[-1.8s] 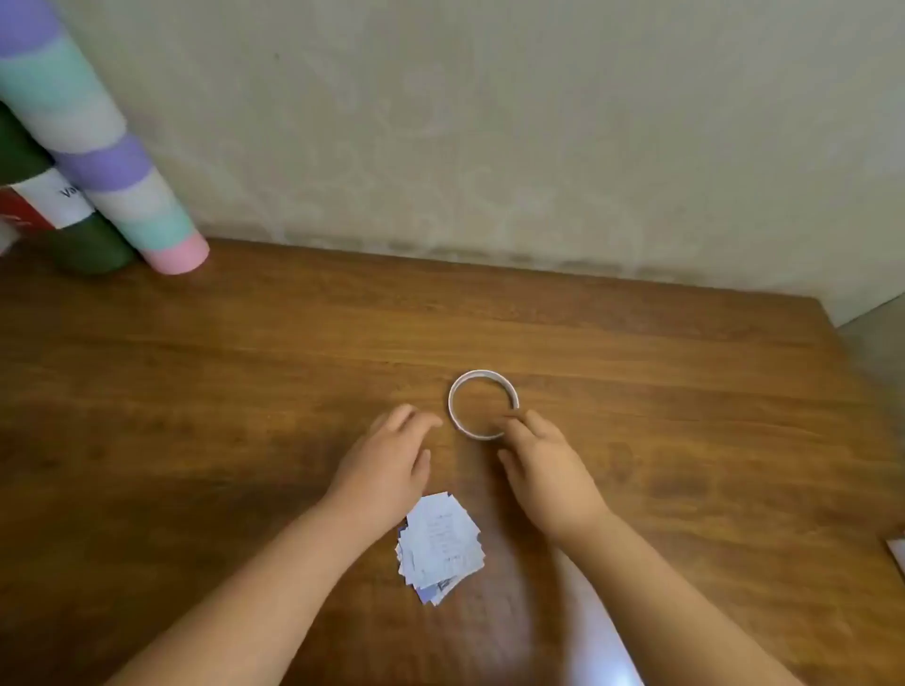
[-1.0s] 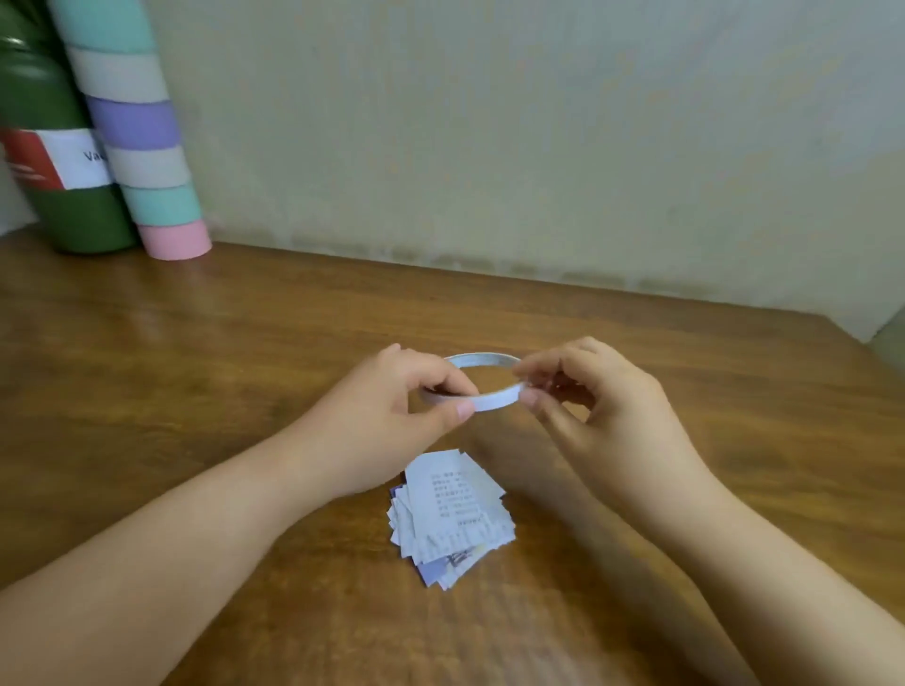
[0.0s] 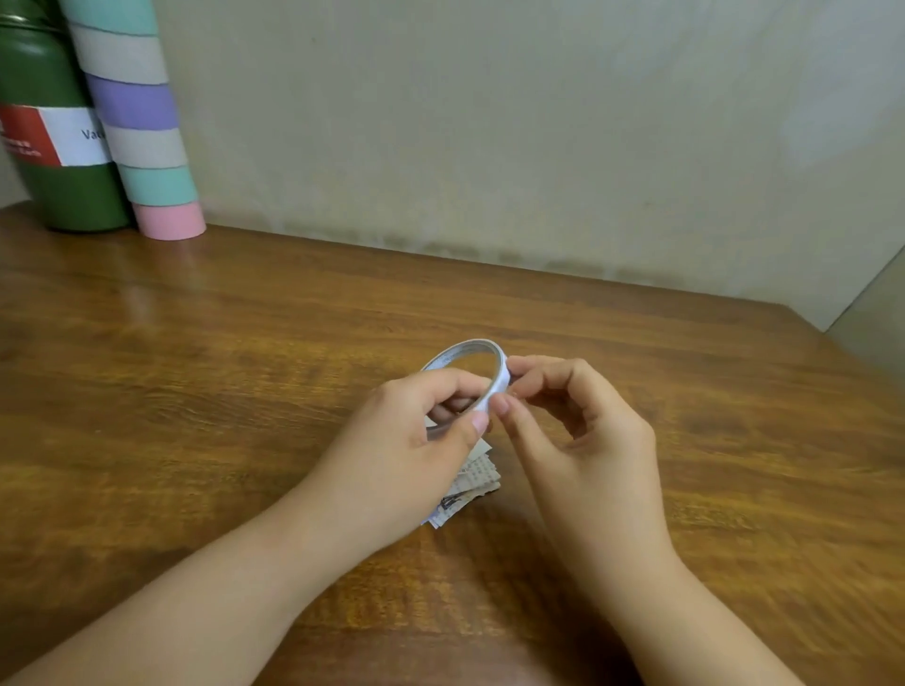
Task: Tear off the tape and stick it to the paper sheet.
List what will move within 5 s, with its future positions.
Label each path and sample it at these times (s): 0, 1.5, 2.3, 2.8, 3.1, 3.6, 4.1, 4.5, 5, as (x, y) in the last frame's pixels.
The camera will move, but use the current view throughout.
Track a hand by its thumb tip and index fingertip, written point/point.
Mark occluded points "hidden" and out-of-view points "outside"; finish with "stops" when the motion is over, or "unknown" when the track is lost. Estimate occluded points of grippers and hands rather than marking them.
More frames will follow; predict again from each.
white double-sided tape roll: (464, 380) (428, 415) (345, 362) (337, 367) stops
small piece of tape: hidden (480, 411) (514, 351) (481, 354) (468, 368) (457, 366) (459, 337) (527, 383) (527, 388)
left hand: (494, 408)/(525, 409) (486, 417)/(488, 429) (363, 380)/(364, 349) (466, 395)/(510, 369) (452, 390)/(488, 385) (450, 376)/(475, 386) (423, 354)/(472, 361) (487, 417)/(546, 388) (485, 422)/(519, 416)
right hand: (490, 403)/(511, 399) (491, 411)/(486, 414) (543, 391)/(499, 350) (526, 428)/(476, 353) (523, 421)/(470, 356) (529, 419)/(469, 357) (557, 387)/(524, 351) (542, 392)/(537, 386) (543, 393)/(540, 393)

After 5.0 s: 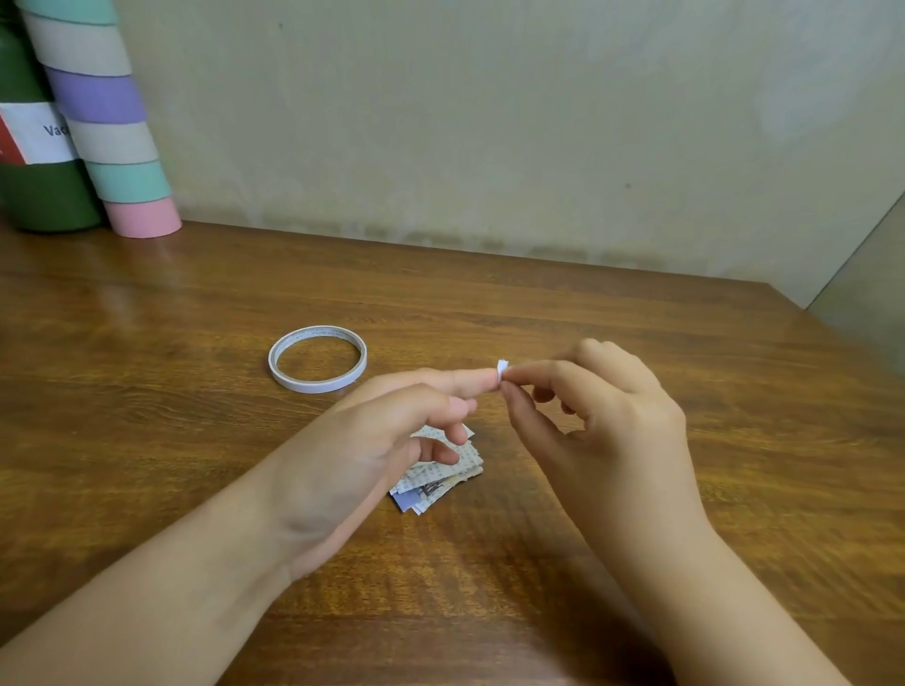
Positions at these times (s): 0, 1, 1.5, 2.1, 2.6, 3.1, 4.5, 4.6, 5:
left hand: (458, 406)/(496, 400) (470, 416)/(533, 397) (465, 413)/(499, 404) (468, 417)/(527, 390) (493, 446)/(543, 404) (471, 414)/(535, 394) (477, 415)/(536, 375) (463, 397)/(524, 376) (462, 395)/(520, 377)

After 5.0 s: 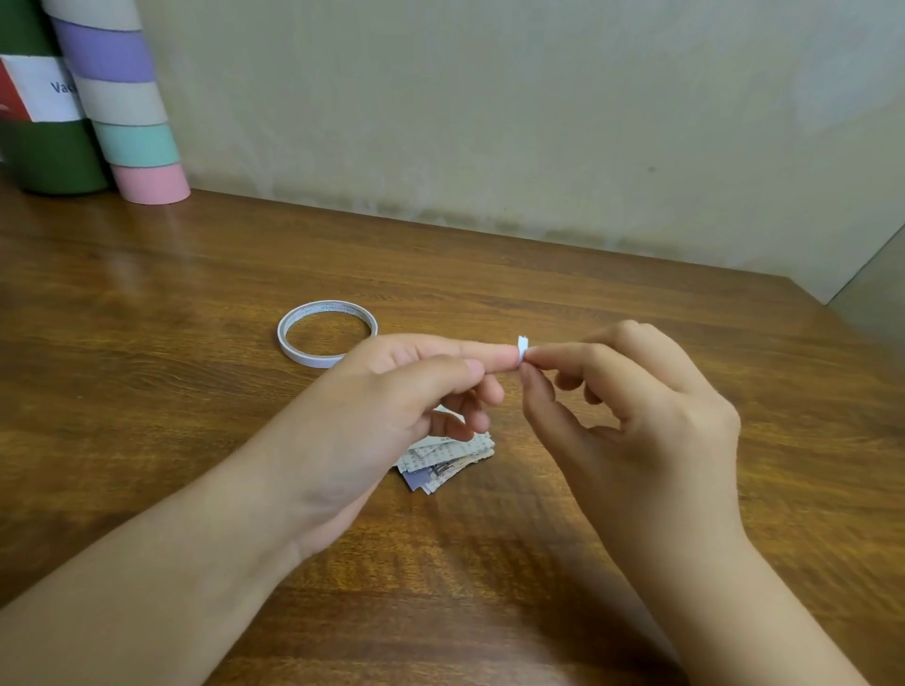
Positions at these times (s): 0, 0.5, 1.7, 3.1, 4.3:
small piece of tape: (522, 348) (523, 357) (525, 350) (470, 352) (477, 382)
left hand: (483, 372)/(544, 355) (492, 384)/(550, 375) (485, 367)/(553, 362) (429, 344)/(484, 359) (455, 359)/(489, 396)
right hand: (539, 352)/(537, 357) (545, 359)/(542, 376) (526, 372)/(525, 373) (561, 362)/(561, 373) (490, 371)/(475, 387)

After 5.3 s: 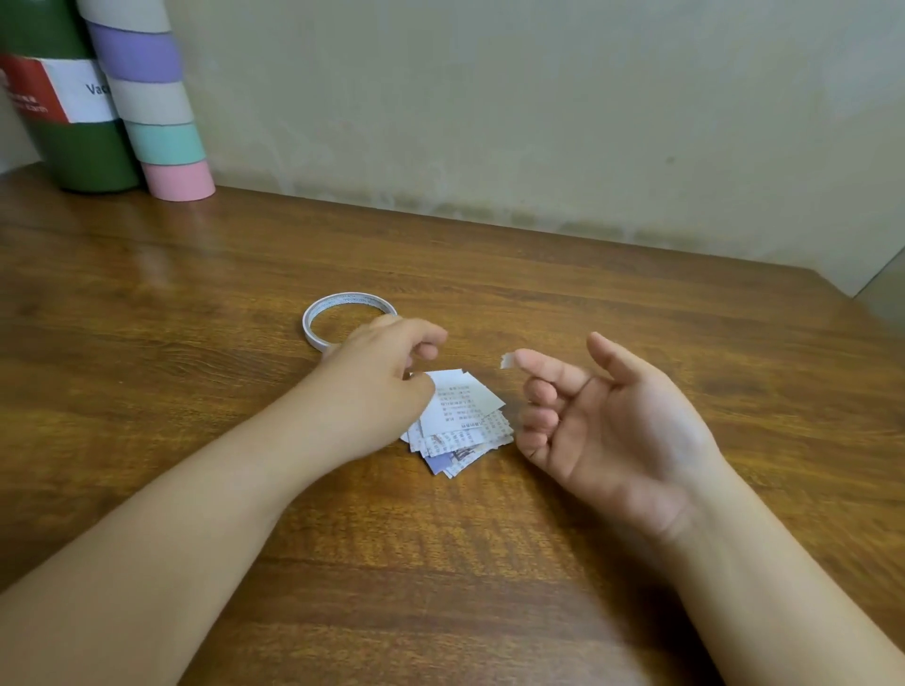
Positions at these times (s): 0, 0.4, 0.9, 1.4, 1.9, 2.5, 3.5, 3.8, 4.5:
small piece of tape: (508, 361) (526, 353) (540, 342) (510, 384) (436, 477) (434, 494) hidden hidden hidden
small printed paper sheet: (448, 402) (451, 401) (486, 431) (448, 562) (405, 567) (393, 556) (414, 545) (419, 543) (396, 566)
left hand: (424, 364)/(458, 324) (463, 401)/(444, 368) (428, 381)/(445, 355) (435, 515)/(442, 500) (407, 547)/(446, 501) (377, 524)/(415, 521) (376, 527)/(438, 510) (379, 524)/(441, 506) (371, 522)/(419, 521)
right hand: (578, 333)/(510, 362) (590, 325)/(530, 353) (606, 313)/(546, 341) (562, 350)/(511, 384) (492, 473)/(442, 480) (483, 486)/(435, 507) (486, 499)/(442, 496) (494, 487)/(440, 498) (427, 411)/(431, 370)

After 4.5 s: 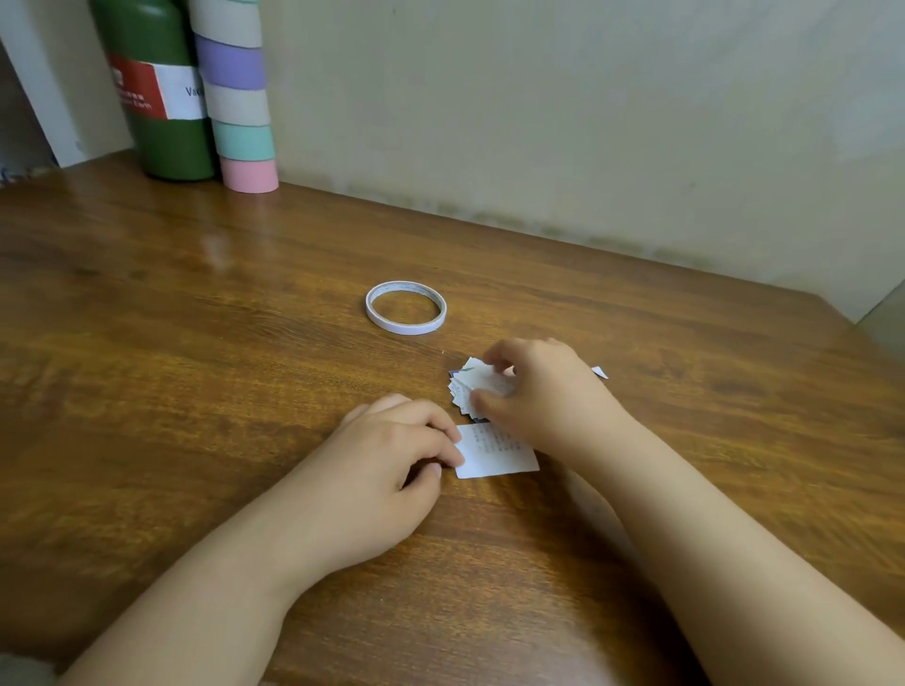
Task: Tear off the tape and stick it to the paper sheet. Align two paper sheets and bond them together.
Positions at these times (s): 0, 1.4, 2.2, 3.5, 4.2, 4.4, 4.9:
small printed paper sheet: (488, 378) (504, 450) (502, 449) (500, 451) (503, 451) (504, 450) (516, 419)
left hand: (439, 456)/(472, 463) (440, 466)/(475, 466) (445, 469)/(482, 460) (442, 467)/(481, 460) (443, 467)/(482, 461) (444, 467)/(483, 462) (438, 426)/(469, 427)
right hand: (477, 381)/(479, 349) (528, 414)/(541, 451) (531, 417)/(538, 449) (525, 418)/(532, 448) (540, 441)/(550, 458) (542, 444)/(552, 460) (542, 411)/(555, 430)

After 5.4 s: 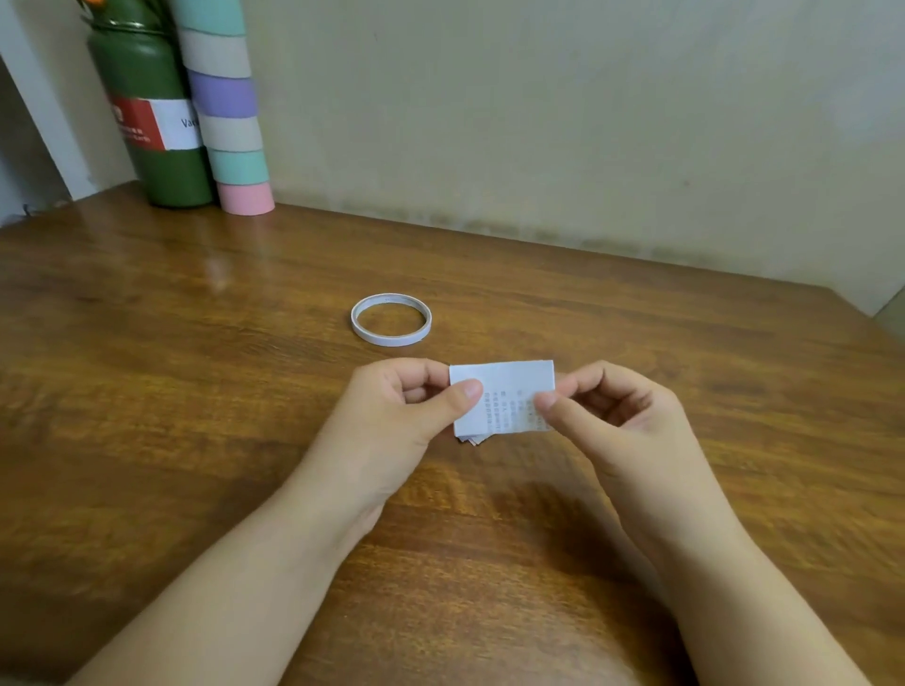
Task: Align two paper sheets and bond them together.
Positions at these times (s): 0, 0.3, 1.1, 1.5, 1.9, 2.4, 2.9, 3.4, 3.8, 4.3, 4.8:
small printed paper sheet: (502, 397) (487, 404) (495, 386) (533, 285) (527, 305) (525, 312) (525, 313) (530, 324) (510, 339) (516, 338) (518, 340)
left hand: (478, 387)/(483, 398) (464, 392)/(474, 406) (474, 370)/(482, 393) (506, 274)/(513, 289) (501, 288)/(506, 310) (499, 295)/(504, 318) (504, 297)/(506, 318) (521, 348)/(524, 350) (500, 298)/(508, 306) stops
right hand: (532, 396)/(547, 409) (524, 390)/(536, 417) (532, 375)/(544, 401) (560, 268)/(572, 291) (553, 287)/(563, 311) (550, 298)/(561, 320) (550, 295)/(562, 319) (556, 300)/(574, 311) (529, 311)/(543, 324) (529, 309)/(550, 321) (535, 305)/(550, 322)

